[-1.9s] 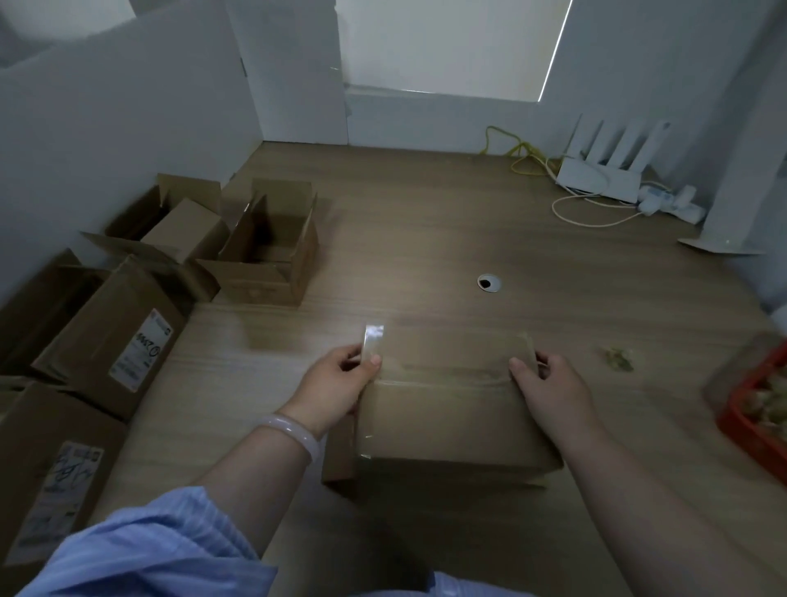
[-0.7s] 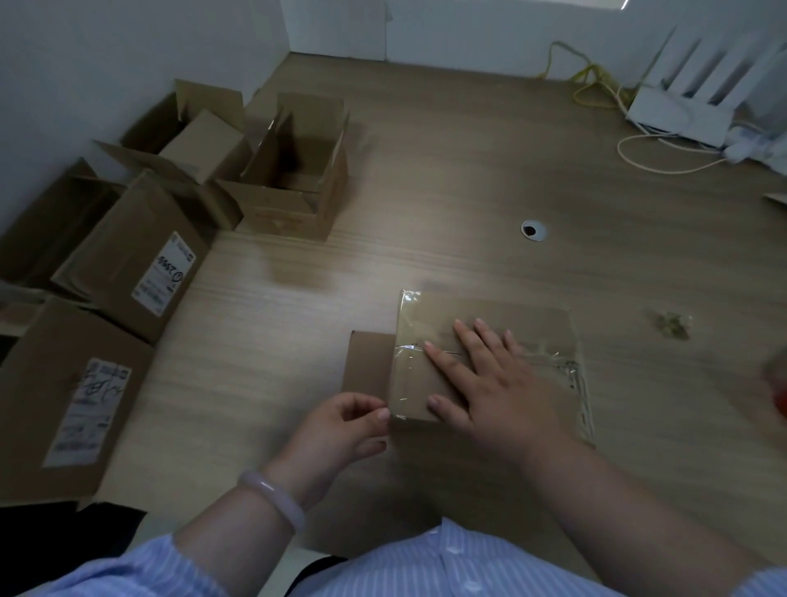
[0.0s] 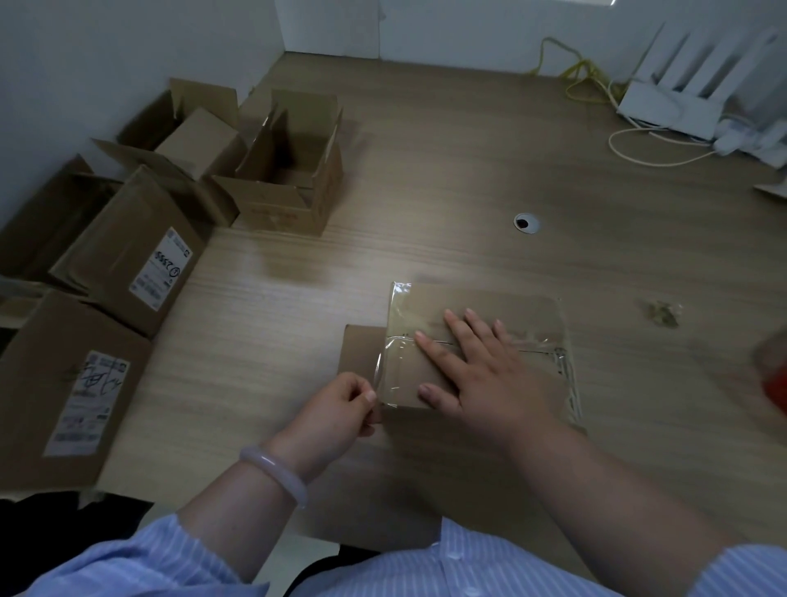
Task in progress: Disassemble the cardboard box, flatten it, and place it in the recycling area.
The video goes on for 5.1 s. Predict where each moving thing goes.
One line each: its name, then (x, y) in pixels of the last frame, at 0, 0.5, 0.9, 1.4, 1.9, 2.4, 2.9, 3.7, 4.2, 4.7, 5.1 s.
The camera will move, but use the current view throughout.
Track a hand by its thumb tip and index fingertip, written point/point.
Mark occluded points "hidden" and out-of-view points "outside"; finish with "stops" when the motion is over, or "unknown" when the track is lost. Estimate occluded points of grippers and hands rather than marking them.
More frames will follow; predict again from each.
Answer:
strip of clear packing tape: (393, 347) (392, 354) (390, 358) (402, 325) (394, 302) (398, 280) (403, 277) (382, 292) (374, 275) (367, 247) (378, 294)
left hand: (368, 392)/(371, 399) (375, 405)/(377, 408) (374, 394)/(374, 407) (386, 367)/(376, 340) (371, 325)/(371, 329) (371, 301)/(372, 301) (370, 317)/(367, 307) (383, 294)/(386, 296) (388, 284)/(389, 291) (362, 305)/(363, 310) (384, 333)/(384, 335)
right hand: (422, 382)/(424, 333) (423, 381)/(424, 330) (421, 382)/(423, 334) (422, 382)/(423, 334) (422, 382)/(423, 336) (421, 378)/(423, 334) (421, 378)/(424, 333) (431, 372)/(427, 340) (431, 342)/(430, 322) stops

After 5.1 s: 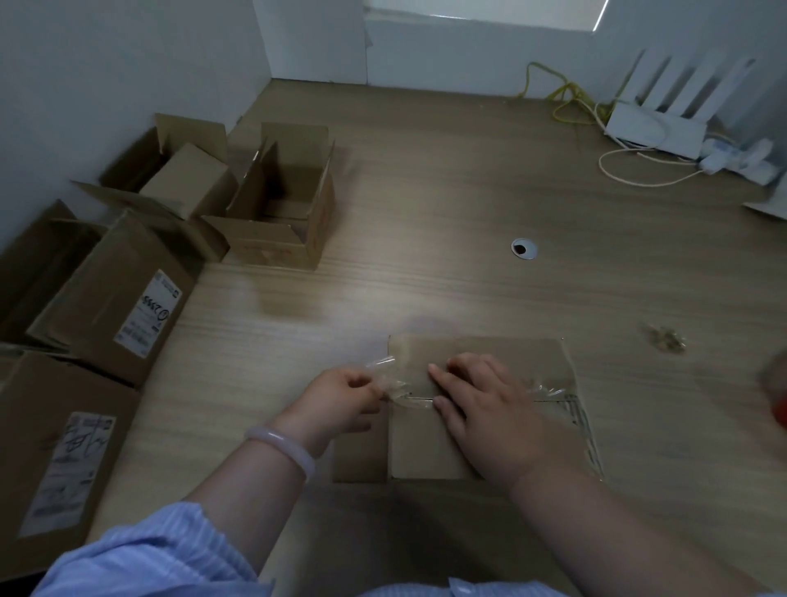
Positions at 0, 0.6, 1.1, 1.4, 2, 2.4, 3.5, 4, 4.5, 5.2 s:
strip of clear packing tape: (398, 385) (438, 387) (457, 390) (519, 385) (497, 387) (582, 388) (577, 399) (583, 404) (584, 387) (589, 354)
left hand: (390, 381)/(390, 383) (416, 379)/(423, 374) (446, 408)/(438, 364) (445, 414)/(448, 380) (472, 421)/(458, 381) (472, 423)/(458, 383) (487, 413)/(467, 370) (503, 414)/(471, 367) stops
right hand: (440, 394)/(438, 369) (443, 398)/(438, 366) (465, 388)/(460, 385) (529, 365)/(544, 344) (489, 404)/(507, 397) (616, 366)/(629, 366) (584, 479)/(587, 466) (598, 478)/(614, 493) (604, 378)/(614, 377) (602, 348)/(607, 360)

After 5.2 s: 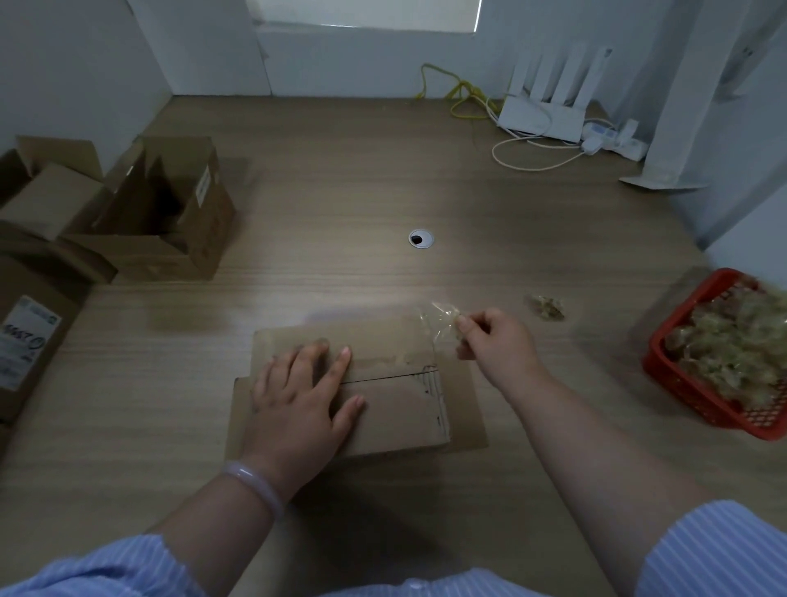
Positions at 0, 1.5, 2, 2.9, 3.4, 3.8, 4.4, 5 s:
cardboard box with blue OSM print: (348, 391) (350, 389) (349, 387) (352, 388) (351, 390) (350, 389) (398, 393) (426, 389)
strip of clear packing tape: (444, 326) (439, 319) (430, 317) (443, 308) (423, 307) (454, 312) (710, 338) (781, 369)
left hand: (357, 396)/(339, 356) (357, 395)/(340, 356) (357, 395)/(341, 356) (357, 397)/(340, 358) (359, 398)/(342, 359) (359, 399)/(343, 363) (419, 393)/(387, 369) (448, 399)/(413, 363)
right hand: (455, 319)/(459, 329) (438, 314)/(441, 316) (443, 325)/(432, 313) (438, 315)/(441, 303) (428, 305)/(420, 302) (453, 319)/(461, 310) (709, 341)/(690, 346) (756, 375)/(765, 369)

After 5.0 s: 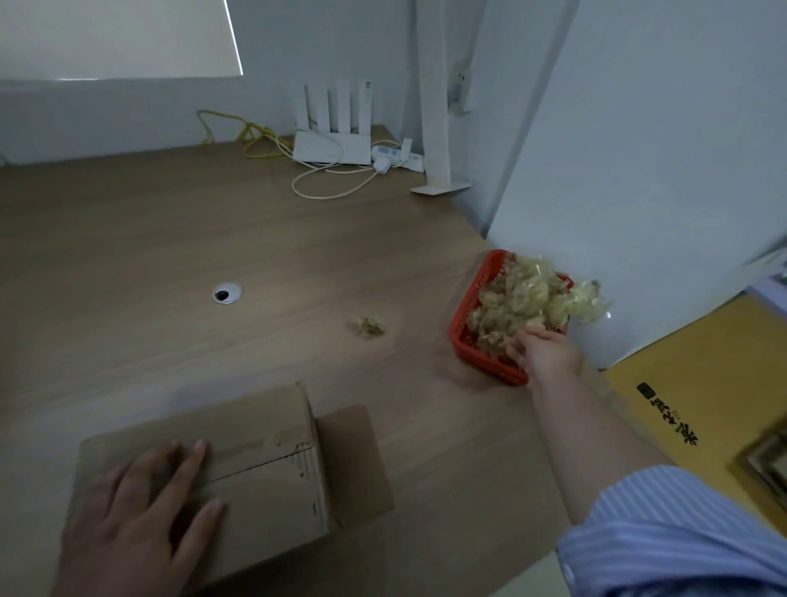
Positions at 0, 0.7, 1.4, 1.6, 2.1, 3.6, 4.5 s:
cardboard box with blue OSM print: (203, 482) (207, 492) (183, 505) (151, 519) (154, 503) (172, 458) (188, 512)
strip of clear packing tape: (531, 327) (489, 331) hidden hidden hidden hidden hidden
left hand: (218, 490)/(194, 453) (215, 488)/(196, 452) (62, 552)/(53, 543) outside/(16, 559) (124, 548)/(68, 481) (41, 548)/(21, 479) (191, 540)/(179, 496)
right hand: (519, 338)/(522, 331) (483, 337)/(479, 330) (299, 446)/(298, 459) (279, 440)/(273, 473) (159, 528)/(251, 417) (259, 428)/(284, 393) (244, 495)/(250, 437)

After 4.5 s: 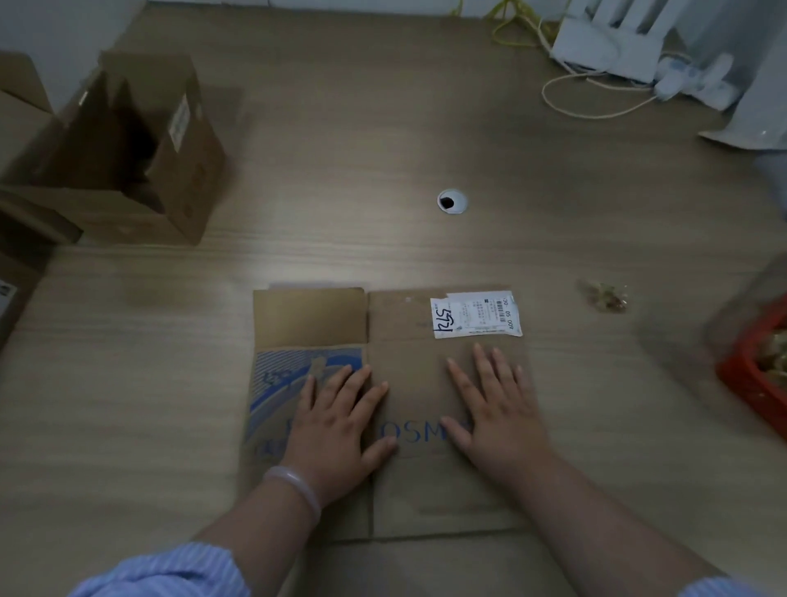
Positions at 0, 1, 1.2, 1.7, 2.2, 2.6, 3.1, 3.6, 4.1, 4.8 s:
cardboard box with blue OSM print: (391, 412) (397, 414) (399, 422) (463, 517) outside hidden hidden hidden outside outside
left hand: (395, 442)/(382, 392) (326, 413)/(305, 378) (298, 442)/(252, 423) (327, 465)/(285, 432) outside/(574, 590) outside unknown
right hand: (445, 423)/(455, 367) (490, 411)/(526, 366) (503, 423)/(531, 409) (589, 503)/(626, 496) outside unknown

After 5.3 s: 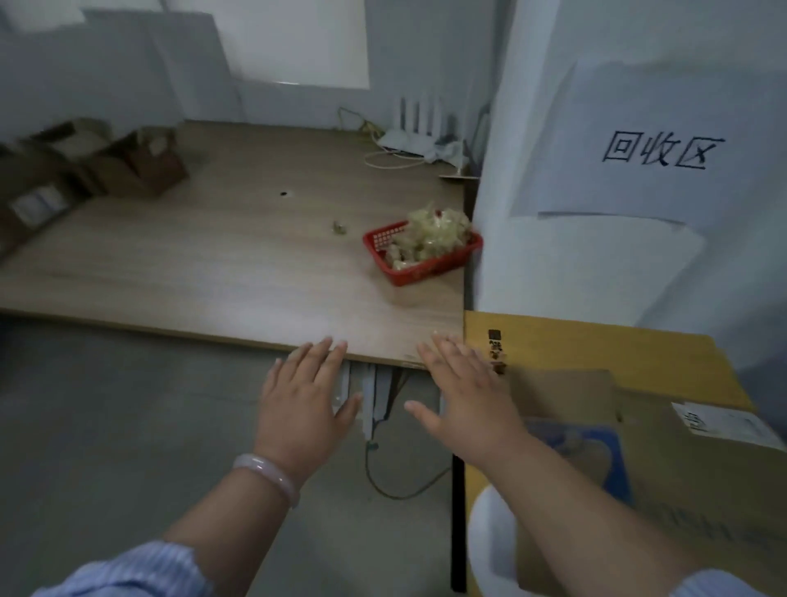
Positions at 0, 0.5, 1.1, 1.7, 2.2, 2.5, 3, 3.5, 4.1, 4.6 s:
small cardboard box with red and green print: (138, 164) (138, 164) (138, 164) (138, 164) (138, 164) (145, 164) (190, 204) (191, 206) (185, 184) (190, 230)
left hand: (357, 393)/(340, 347) (80, 310)/(68, 275) (75, 207)/(53, 180) (91, 172)/(83, 152) (129, 151)/(127, 137) (136, 156)/(144, 157) (128, 198)/(138, 198) (131, 192)/(137, 187) (118, 176)/(127, 155) (128, 187)/(136, 190)
right hand: (405, 394)/(420, 331) (121, 305)/(132, 244) (103, 190)/(112, 153) (107, 157)/(121, 131) (124, 153)/(153, 141) (144, 169)/(173, 162) (188, 207)/(217, 196) (189, 203)/(209, 189) (176, 187)/(195, 157) (192, 191)/(207, 192)

